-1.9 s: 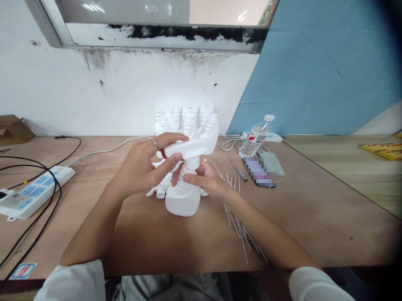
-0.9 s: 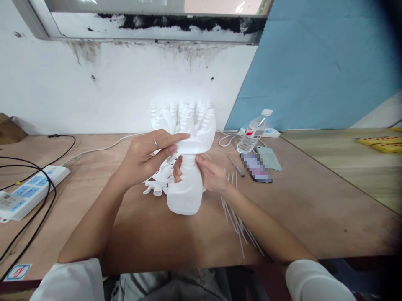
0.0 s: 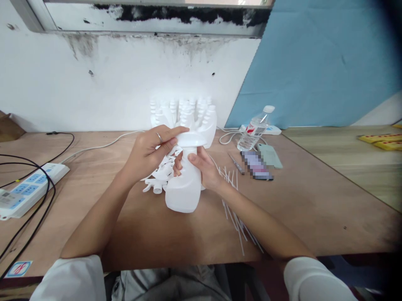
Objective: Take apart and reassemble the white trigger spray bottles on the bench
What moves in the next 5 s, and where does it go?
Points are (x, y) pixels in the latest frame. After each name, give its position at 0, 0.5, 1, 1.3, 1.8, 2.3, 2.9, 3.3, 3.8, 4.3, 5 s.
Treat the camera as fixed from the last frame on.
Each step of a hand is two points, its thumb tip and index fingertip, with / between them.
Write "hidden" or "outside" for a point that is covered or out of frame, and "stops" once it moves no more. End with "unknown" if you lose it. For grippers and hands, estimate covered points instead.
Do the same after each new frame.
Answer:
white plastic spray bottle: (184, 188) (188, 190) (190, 191) (189, 190) (188, 187) (187, 187) (187, 188) (186, 189) (187, 189) (188, 190) (185, 200)
left hand: (177, 141)/(190, 131) (180, 140)/(190, 132) (182, 141)/(188, 133) (183, 140)/(188, 131) (182, 141)/(189, 131) (183, 143)/(195, 134) (184, 144)/(195, 136) (183, 143)/(195, 135) (182, 143)/(192, 134) (171, 134)/(178, 123) (80, 88)/(87, 94)
right hand: (189, 157)/(185, 147) (198, 151)/(186, 151) (198, 150)/(186, 154) (202, 147)/(184, 156) (203, 148)/(184, 155) (196, 157)/(185, 156) (193, 158)/(184, 156) (190, 158)/(183, 154) (197, 155)/(184, 156) (190, 157)/(183, 156) (179, 166)/(180, 161)

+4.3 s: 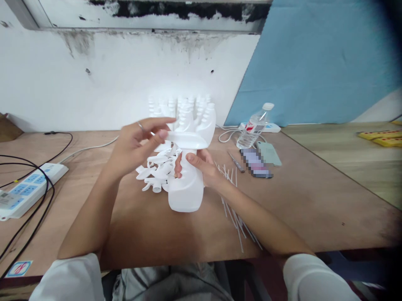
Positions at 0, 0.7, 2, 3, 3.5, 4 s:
white plastic spray bottle: (187, 189) (184, 199) (81, 145) (87, 147) stops
white trigger spray head: (187, 140) (185, 142) (33, 101) (55, 110) stops
left hand: (169, 133)/(175, 122) (74, 87)/(82, 93) (49, 115)/(21, 107) (87, 139)/(76, 141) unknown
right hand: (188, 156)/(182, 155) (178, 165)/(179, 160) (211, 149)/(208, 149) (217, 161)/(213, 162) (217, 161)/(213, 162) (211, 172)/(210, 173)

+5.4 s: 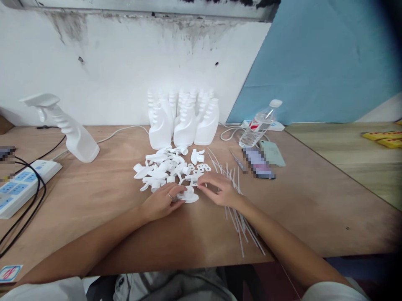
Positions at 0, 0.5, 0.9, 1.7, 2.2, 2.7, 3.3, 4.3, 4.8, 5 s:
thin translucent dip tube: hidden hidden hidden hidden hidden hidden (237, 145) (216, 153) (218, 160) (217, 160)
small white ring gasket: (195, 184) (188, 191) (188, 193) hidden hidden hidden hidden hidden hidden hidden
right hand: (200, 187)/(198, 187) (198, 199)/(190, 200) (195, 201)/(189, 200) (198, 196)/(191, 197) (224, 161)/(219, 161) (219, 169)/(223, 173) (222, 160)/(221, 159) (195, 188)/(192, 189) (192, 192)/(192, 196) (192, 192)/(192, 197)

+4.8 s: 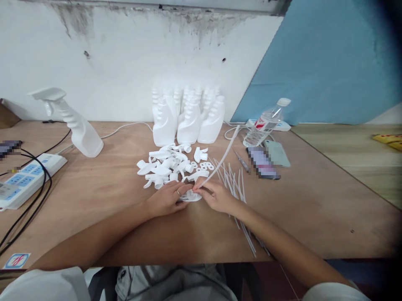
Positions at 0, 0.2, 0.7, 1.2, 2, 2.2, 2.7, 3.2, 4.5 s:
white trigger spray head: (192, 196) (192, 196) (192, 197) (194, 201) (259, 171) (278, 156) (262, 146) (252, 146) (190, 139)
white plastic spray bottle: (164, 127) (164, 127) (164, 127) (164, 127) (160, 130) (145, 131) (143, 144) (151, 143) (187, 205)
thin translucent dip tube: (223, 158) (222, 158) (205, 161) (216, 155) (234, 145) (236, 146) (227, 142) (211, 146) hidden
left hand: (188, 201)/(194, 189) (188, 202)/(194, 189) (189, 201)/(193, 188) (190, 205)/(192, 188) (155, 141)/(150, 136) (136, 137)/(132, 133) (126, 137)/(128, 135) (138, 135)/(138, 130) (186, 141)/(181, 133)
right hand: (196, 189)/(196, 194) (196, 189)/(196, 194) (195, 186)/(194, 189) (197, 196)/(186, 194) (240, 170)/(256, 161) (259, 157)/(264, 149) (258, 146)/(249, 146) (245, 150)/(239, 147) (200, 155)/(188, 157)

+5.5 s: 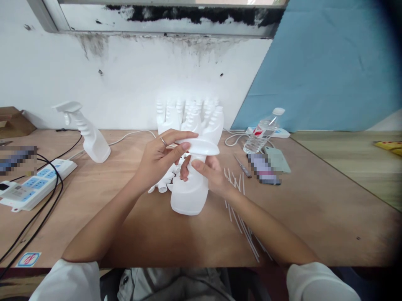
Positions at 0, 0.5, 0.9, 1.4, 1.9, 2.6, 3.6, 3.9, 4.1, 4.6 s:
white trigger spray head: (200, 148) (199, 147) (198, 146) (198, 146) (197, 141) (205, 143) (116, 113) (96, 111) (84, 110) (80, 109)
white plastic spray bottle: (190, 191) (189, 192) (189, 190) (189, 190) (190, 191) (192, 191) (127, 168) (112, 153) (104, 145) (101, 144)
left hand: (191, 145)/(197, 137) (190, 145)/(196, 136) (190, 144)/(196, 136) (191, 145)/(196, 136) (187, 145)/(187, 126) (130, 115)/(135, 121) (100, 106)/(101, 111) unknown
right hand: (196, 160)/(186, 160) (195, 157)/(186, 156) (195, 156)/(185, 157) (198, 157)/(188, 162) (190, 157)/(186, 159) (192, 158)/(188, 151) (193, 163)/(184, 146) (196, 158)/(189, 146) (195, 158)/(187, 147) (194, 159)/(186, 151)

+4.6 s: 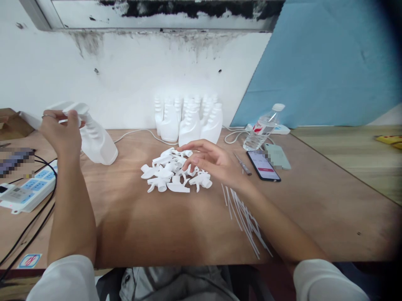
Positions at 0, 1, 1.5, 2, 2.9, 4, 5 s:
white trigger spray head: hidden hidden hidden hidden (161, 146) (189, 199) (189, 200)
left hand: (77, 115)/(69, 117) (92, 126)/(79, 106) (86, 123)/(73, 102) (90, 114)/(72, 94) (163, 148)/(161, 147) (189, 204)/(191, 193) (186, 206)/(192, 201)
right hand: (191, 158)/(184, 150) (194, 155)/(189, 148) (194, 155)/(188, 149) (211, 152)/(207, 155) (213, 167)/(210, 168) (197, 197)/(191, 196) (196, 200)/(189, 202)

